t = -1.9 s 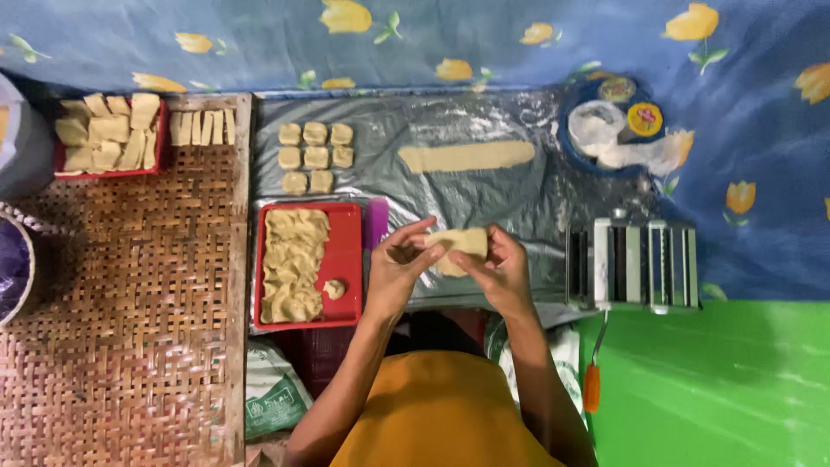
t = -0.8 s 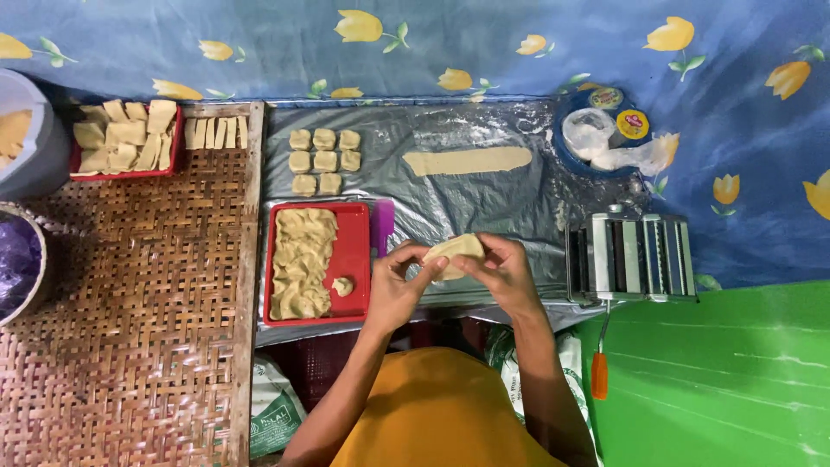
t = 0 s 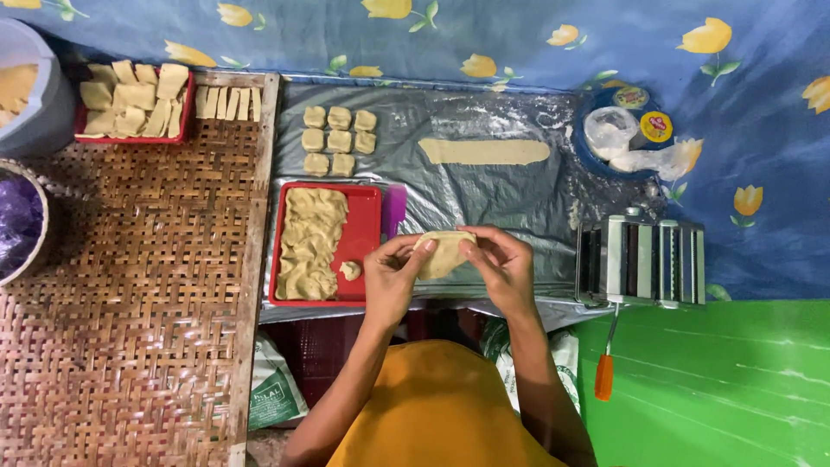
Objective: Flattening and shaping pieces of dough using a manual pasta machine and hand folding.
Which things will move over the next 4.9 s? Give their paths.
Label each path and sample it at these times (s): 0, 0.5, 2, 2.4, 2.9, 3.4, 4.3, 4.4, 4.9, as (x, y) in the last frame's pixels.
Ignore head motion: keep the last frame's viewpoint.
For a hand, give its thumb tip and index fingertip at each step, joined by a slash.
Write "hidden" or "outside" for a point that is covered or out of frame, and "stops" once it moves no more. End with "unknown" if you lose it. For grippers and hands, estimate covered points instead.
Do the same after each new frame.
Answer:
pale dough piece: (444, 252) (476, 275) (667, 331) (678, 326) (649, 304) (644, 277) (647, 260) (648, 263) (645, 273)
left hand: (432, 246)/(431, 239) (480, 278)/(471, 261) (677, 334)/(672, 328) (668, 320)/(665, 323) (643, 293)/(641, 290) (639, 266)/(637, 260) (606, 246)/(609, 238) (610, 241)/(619, 232) (636, 267)/(649, 266)
right hand: (462, 248)/(463, 233) (495, 270)/(500, 259) (681, 342)/(677, 331) (681, 320)/(684, 316) (657, 300)/(662, 290) (670, 279)/(671, 276) (659, 259)/(656, 259) (658, 260)/(654, 260) (657, 281)/(680, 275)

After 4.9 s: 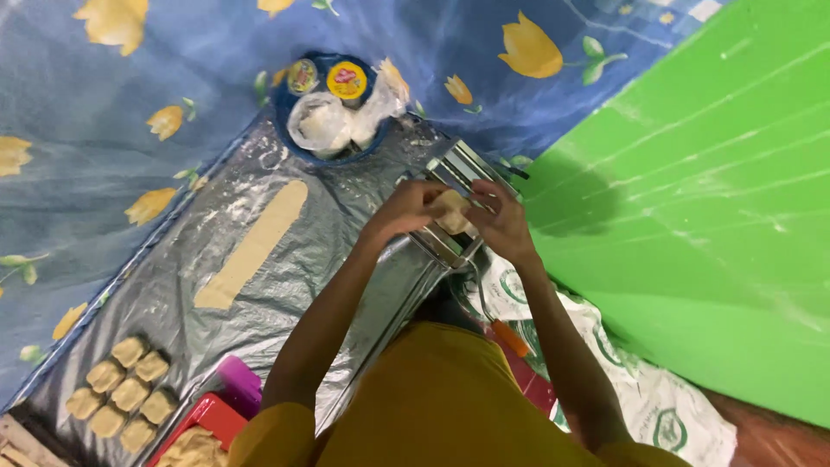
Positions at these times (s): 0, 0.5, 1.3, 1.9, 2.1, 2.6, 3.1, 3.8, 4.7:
pale dough piece: (453, 211) (449, 220) (443, 205) (430, 195) (434, 187) (448, 185) (433, 203) (405, 223) (390, 243)
pasta machine crank with orange handle: (510, 339) (503, 326) (516, 253) (475, 281) (474, 290) (524, 275) (532, 236) (470, 309) (509, 249)
left hand: (443, 215)/(452, 198) (455, 219)/(456, 210) (444, 199)/(449, 191) (400, 222)/(399, 221) (396, 213)/(414, 207) (418, 211)/(423, 206) (402, 223)/(404, 225) (374, 231)/(379, 235) (354, 265)/(362, 264)
right hand: (464, 212)/(474, 185) (489, 329)/(492, 310) (498, 253)/(502, 259) (455, 283)/(461, 307) (467, 326)/(456, 323) (501, 302)/(524, 322) (526, 263)/(510, 257) (451, 316)/(463, 338) (500, 251)/(503, 265)

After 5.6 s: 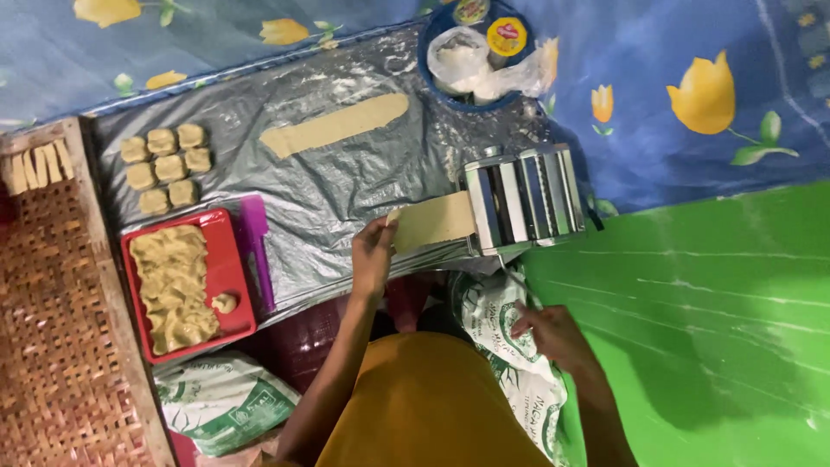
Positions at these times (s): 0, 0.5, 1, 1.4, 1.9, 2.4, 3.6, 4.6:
pale dough piece: (432, 221) (429, 226) (417, 255) (365, 250) (347, 221) (345, 168) (351, 151) (355, 151)
pasta machine crank with orange handle: (534, 319) (527, 290) (526, 301) stops
left hand: (394, 222)/(399, 222) (395, 226)/(398, 222) (414, 255)/(418, 244) (301, 262)/(309, 254) (279, 234)/(276, 222) (271, 173)/(279, 175) (284, 162)/(284, 161) (283, 165)/(275, 159)
right hand: (518, 309)/(514, 333) (509, 283)/(532, 274) (443, 257)/(416, 256) (444, 233)/(424, 233) (416, 202)/(414, 198) (410, 137)/(403, 140) (416, 115)/(409, 121) (424, 115)/(423, 119)

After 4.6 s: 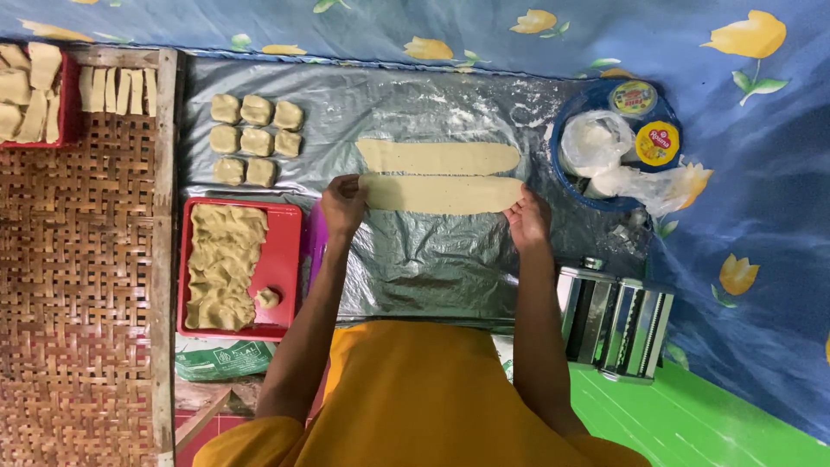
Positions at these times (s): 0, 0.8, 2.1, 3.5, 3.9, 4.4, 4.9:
pale dough piece: (287, 144) (287, 144) (287, 144) (287, 144) (283, 146) (298, 205) (264, 280)
left hand: (365, 188)/(357, 176) (374, 200)/(375, 184) (405, 244)/(384, 211) (297, 161)/(270, 140) (292, 160)/(262, 134) (259, 211)/(272, 202) (243, 298)/(259, 269)
right hand: (526, 183)/(521, 183) (516, 186)/(518, 171) (460, 240)/(462, 219) (408, 266)/(400, 254) (397, 279)/(394, 264) (294, 277)/(309, 238) (207, 325)/(204, 286)

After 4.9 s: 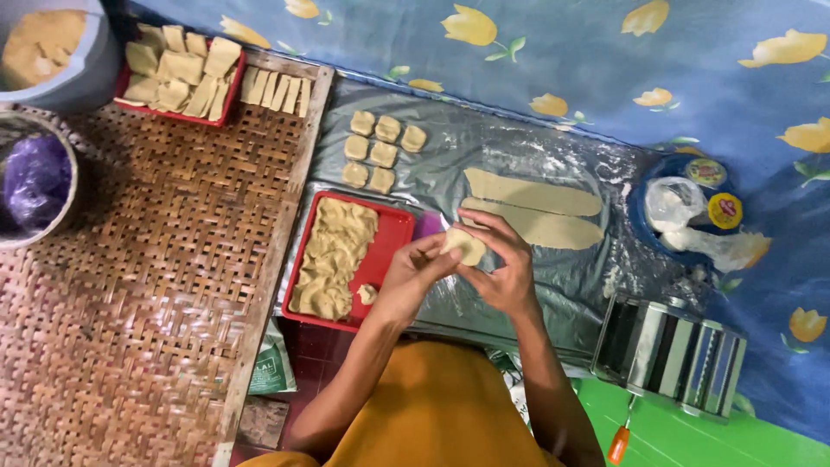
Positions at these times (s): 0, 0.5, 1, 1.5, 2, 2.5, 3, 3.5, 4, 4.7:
pale dough piece: (463, 246) (457, 257) (475, 241) (470, 235) (477, 239) (480, 249) (472, 238) stops
left hand: (460, 253)/(460, 236) (455, 260)/(453, 246) (467, 257)/(461, 223) (459, 250)/(453, 238) (476, 255)/(471, 231) (476, 260)/(473, 240) (462, 249)/(460, 225) (465, 240)/(465, 227) (461, 236)/(462, 221) (473, 247)/(466, 230)
right hand: (445, 264)/(455, 228) (442, 265)/(446, 244) (467, 248)/(469, 237) (474, 243)/(479, 230) (480, 249)/(484, 234) (486, 252)/(485, 239) (492, 250)/(482, 232) (483, 244)/(481, 233) (476, 261)/(475, 225) (482, 244)/(483, 229)

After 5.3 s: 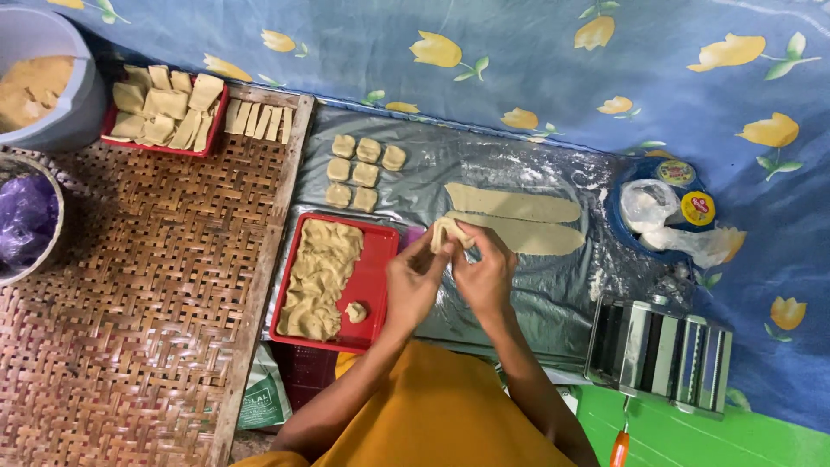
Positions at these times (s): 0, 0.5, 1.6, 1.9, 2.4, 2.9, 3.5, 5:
pale dough piece: (449, 233) (437, 234) (442, 244) (440, 250) (447, 250) (453, 261) (496, 262) (574, 239)
left hand: (453, 249)/(442, 228) (432, 237)/(428, 224) (425, 233)/(423, 226) (446, 251)/(437, 238) (451, 249)/(446, 250) (456, 248)/(459, 256) (506, 268)/(497, 256) (580, 219)/(578, 223)
right hand: (453, 237)/(456, 224) (449, 250)/(457, 219) (448, 266)/(448, 240) (448, 263)/(455, 248) (452, 252)/(447, 234) (458, 253)/(455, 248) (509, 265)/(515, 278) (568, 254)/(564, 264)

